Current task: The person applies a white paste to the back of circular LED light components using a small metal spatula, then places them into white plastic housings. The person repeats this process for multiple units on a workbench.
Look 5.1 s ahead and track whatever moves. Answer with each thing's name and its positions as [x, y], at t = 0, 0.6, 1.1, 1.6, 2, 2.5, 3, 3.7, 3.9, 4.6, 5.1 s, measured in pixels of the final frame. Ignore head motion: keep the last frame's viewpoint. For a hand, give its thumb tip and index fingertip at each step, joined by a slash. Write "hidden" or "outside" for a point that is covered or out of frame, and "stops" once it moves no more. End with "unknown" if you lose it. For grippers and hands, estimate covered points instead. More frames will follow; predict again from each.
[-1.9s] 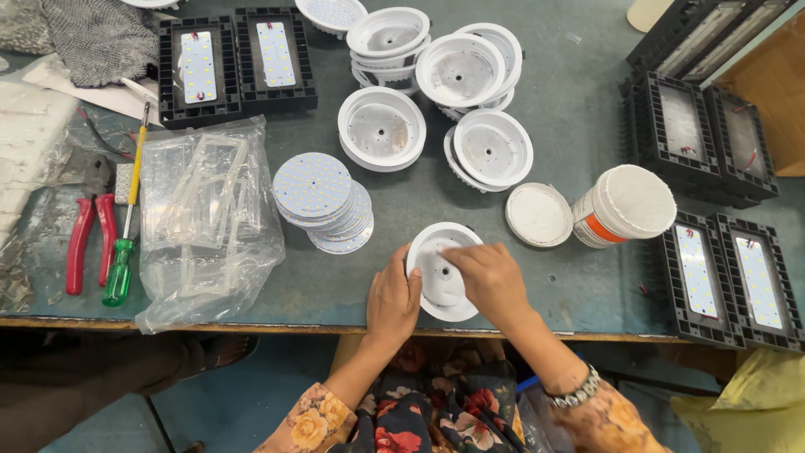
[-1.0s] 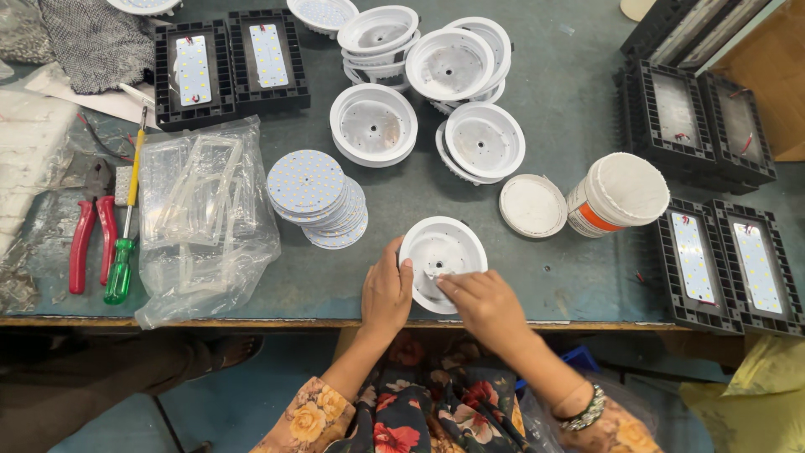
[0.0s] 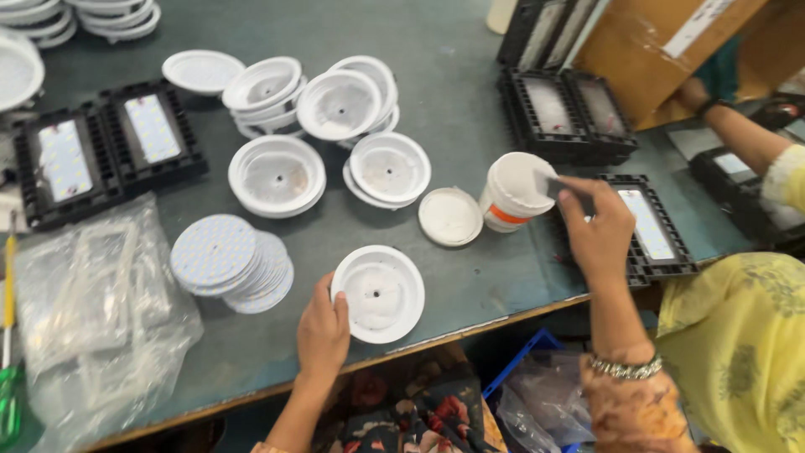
small metal spatula: [562, 190] [519, 185] [543, 182] [571, 173] [567, 180] [576, 185] [563, 170] [385, 325] [387, 329] [384, 351] [385, 304]
round LED board: [213, 249] [213, 249] [213, 249] [213, 249] [213, 249] [236, 244] [240, 246] [359, 314] [359, 318] [338, 302] [354, 306]
left hand: [342, 292]/[334, 272] [302, 326]/[287, 307] [306, 328]/[288, 308] [300, 330]/[282, 312] [288, 331]/[261, 314] [273, 267]/[237, 203] [234, 264]/[229, 196] [325, 338]/[342, 253] [327, 346]/[341, 255] [308, 323]/[305, 255] [324, 334]/[334, 250]
right hand: [560, 196]/[562, 183] [522, 188]/[516, 181] [544, 183]/[538, 176] [581, 178]/[581, 167] [583, 183]/[585, 178] [585, 187]/[587, 182] [569, 174]/[567, 167] [408, 332]/[399, 320] [408, 340]/[396, 330] [410, 355]/[394, 345] [405, 310]/[392, 297]

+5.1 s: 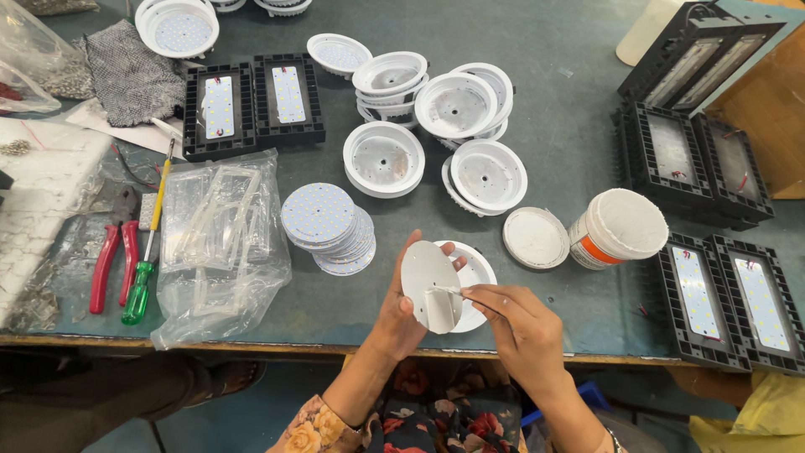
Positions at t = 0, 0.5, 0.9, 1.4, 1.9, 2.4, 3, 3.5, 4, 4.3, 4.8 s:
small metal spatula: [462, 293] [452, 302] [479, 270] [467, 284] [500, 310] [466, 333] [475, 346] [465, 333] [474, 358] [503, 316] [474, 335]
round LED board: [431, 287] [432, 287] [449, 302] [453, 302] [437, 297] [443, 308] [423, 291] [441, 310] [429, 298] [441, 316] [436, 315]
left hand: [403, 304]/[419, 232] [411, 307]/[420, 232] [428, 325]/[448, 246] [437, 319]/[449, 247] [396, 274]/[453, 253] [405, 270]/[475, 272] [376, 255]/[443, 262] [410, 277]/[466, 267] [391, 265]/[453, 261] [415, 322]/[453, 261] [416, 329]/[444, 260]
right hand: [478, 304]/[471, 288] [478, 310]/[466, 294] [495, 279]/[488, 265] [485, 298]/[475, 282] [511, 321]/[505, 310] [479, 345]/[475, 332] [496, 362]/[493, 352] [486, 348]/[477, 337] [498, 366]/[493, 360] [510, 328]/[505, 314] [496, 352]/[489, 339]

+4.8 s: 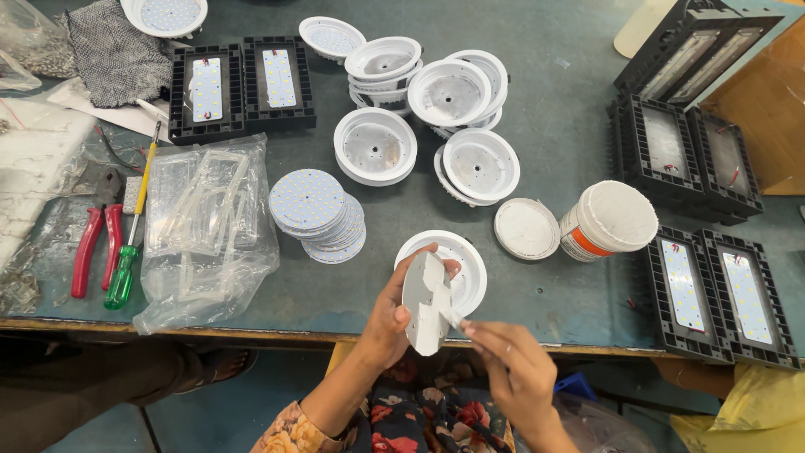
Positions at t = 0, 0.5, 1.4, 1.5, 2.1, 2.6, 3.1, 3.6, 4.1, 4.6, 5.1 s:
small metal spatula: [462, 323] [481, 299] [470, 298] [454, 290] [439, 321] [455, 356] [445, 348] [470, 289] [450, 286] [464, 286] [434, 364]
round LED board: [425, 303] [438, 313] [437, 303] [439, 305] [432, 294] [423, 289] [422, 296] [438, 312] [439, 302] [425, 300] [414, 310]
left hand: [402, 315]/[434, 248] [420, 342]/[443, 253] [420, 336]/[436, 243] [422, 340]/[439, 244] [410, 321]/[430, 238] [400, 308]/[422, 237] [398, 317]/[422, 241] [418, 347]/[443, 250] [432, 348]/[436, 244] [396, 329]/[432, 243] [381, 337]/[423, 242]
right hand: [483, 340]/[477, 327] [488, 311]/[484, 297] [482, 309]/[479, 294] [475, 306]/[471, 291] [454, 336]/[450, 322] [482, 367]/[477, 355] [469, 361]/[460, 348] [481, 300]/[482, 285] [463, 304]/[463, 286] [474, 299]/[472, 284] [454, 375]/[444, 360]

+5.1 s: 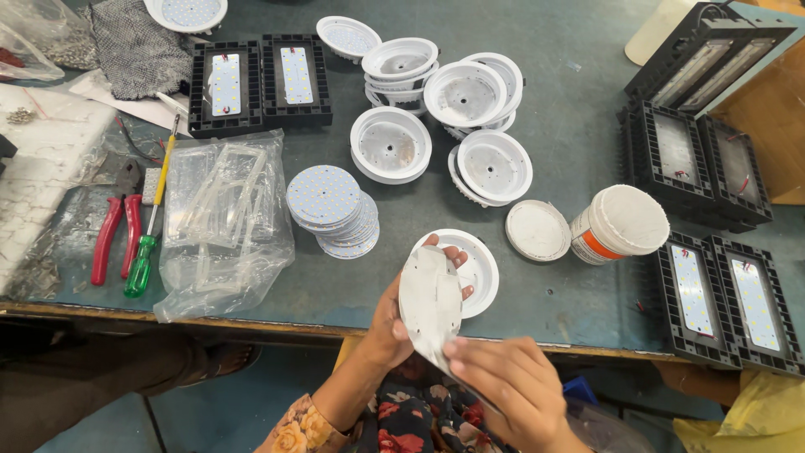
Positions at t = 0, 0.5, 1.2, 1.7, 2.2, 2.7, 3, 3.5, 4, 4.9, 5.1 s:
white round plastic housing: [468, 271] [468, 271] [468, 271] [468, 271] [468, 271] [451, 273] [455, 271] [546, 156] [573, 150] stops
small metal spatula: [450, 357] [484, 309] [518, 326] [598, 340] [583, 313] [557, 299] [564, 297] [570, 293] [566, 294] [712, 244] [685, 216]
round LED board: [430, 305] [444, 314] [454, 259] [468, 274] [468, 274] [451, 275] [455, 272] [546, 157] [573, 152] stops
white round plastic housing: [494, 166] [494, 166] [494, 166] [494, 166] [494, 166] [494, 166] [494, 166] [494, 166] [494, 166] [451, 261] [453, 257]
left hand: [400, 329]/[438, 239] [412, 342]/[458, 251] [460, 301]/[458, 217] [466, 298]/[473, 238] [442, 282]/[434, 255] [417, 260]/[410, 256] [420, 259]/[419, 257] [514, 152]/[504, 140] [545, 165]/[531, 145] [443, 303]/[456, 288] [482, 315]/[488, 263]
right hand: [470, 369]/[462, 353] [500, 322]/[499, 310] [543, 349]/[542, 336] [603, 347]/[607, 335] [598, 319]/[597, 312] [570, 303]/[569, 295] [577, 302]/[572, 293] [585, 297]/[581, 290] [579, 296]/[577, 290] [722, 250]/[717, 235] [689, 219]/[686, 208]

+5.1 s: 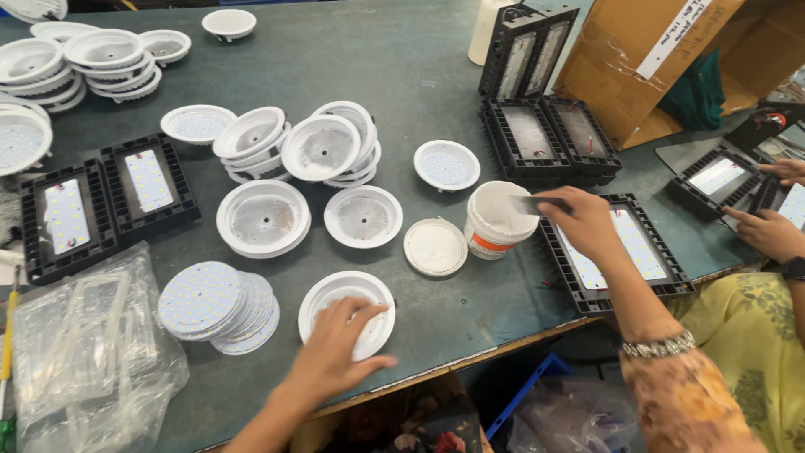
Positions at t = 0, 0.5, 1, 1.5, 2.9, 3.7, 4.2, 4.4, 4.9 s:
small metal spatula: [538, 205] [512, 216] [492, 224] [526, 193] [536, 215] [361, 288] [349, 298] [342, 304] [324, 337]
white round plastic housing: [347, 312] [347, 312] [347, 312] [347, 312] [351, 318] [364, 321] stops
left hand: [390, 364]/[381, 309] [516, 254]/[453, 198] [516, 250]/[456, 195] [511, 257]/[451, 201] [310, 321]/[302, 304] [326, 333]/[319, 327] [330, 336]/[321, 329] [327, 336]/[320, 327] [321, 332]/[320, 325]
right hand: [541, 207]/[537, 197] [500, 203]/[492, 202] [496, 225]/[489, 222] [529, 195]/[523, 188] [548, 216]/[546, 214] [359, 294]/[366, 289] [347, 301]/[360, 297] [340, 308]/[352, 302] [344, 340]/[334, 336]

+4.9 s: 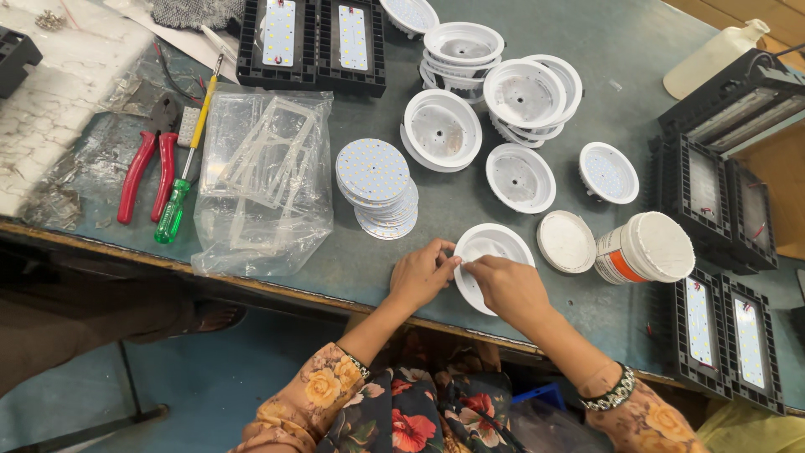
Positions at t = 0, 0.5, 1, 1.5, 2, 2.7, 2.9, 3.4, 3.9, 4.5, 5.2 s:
small metal spatula: [460, 264] [491, 303] [540, 283] [478, 250] [472, 262] [456, 256] [459, 278] [481, 260] [490, 276] [514, 255] [487, 279]
white round plastic housing: [493, 267] [494, 270] [478, 270] [476, 268] [476, 266] [475, 268] [477, 269] [476, 268] [474, 261] [470, 263] [477, 281]
left hand: [459, 259]/[453, 252] [459, 261]/[454, 253] [448, 289]/[439, 285] [451, 240]/[450, 234] [451, 241]/[449, 232] [449, 241]/[449, 233] [449, 241]/[448, 232] [448, 241]/[447, 234] [446, 246]/[441, 238] [458, 230]/[450, 224] [457, 252]/[456, 243]
right hand: [479, 276]/[469, 268] [513, 315]/[492, 301] [542, 282]/[539, 271] [491, 255]/[482, 244] [493, 273]/[477, 258] [478, 269]/[460, 256] [486, 285]/[465, 274] [504, 268]/[487, 258] [511, 293]/[500, 280] [513, 264]/[510, 252] [501, 291]/[488, 275]

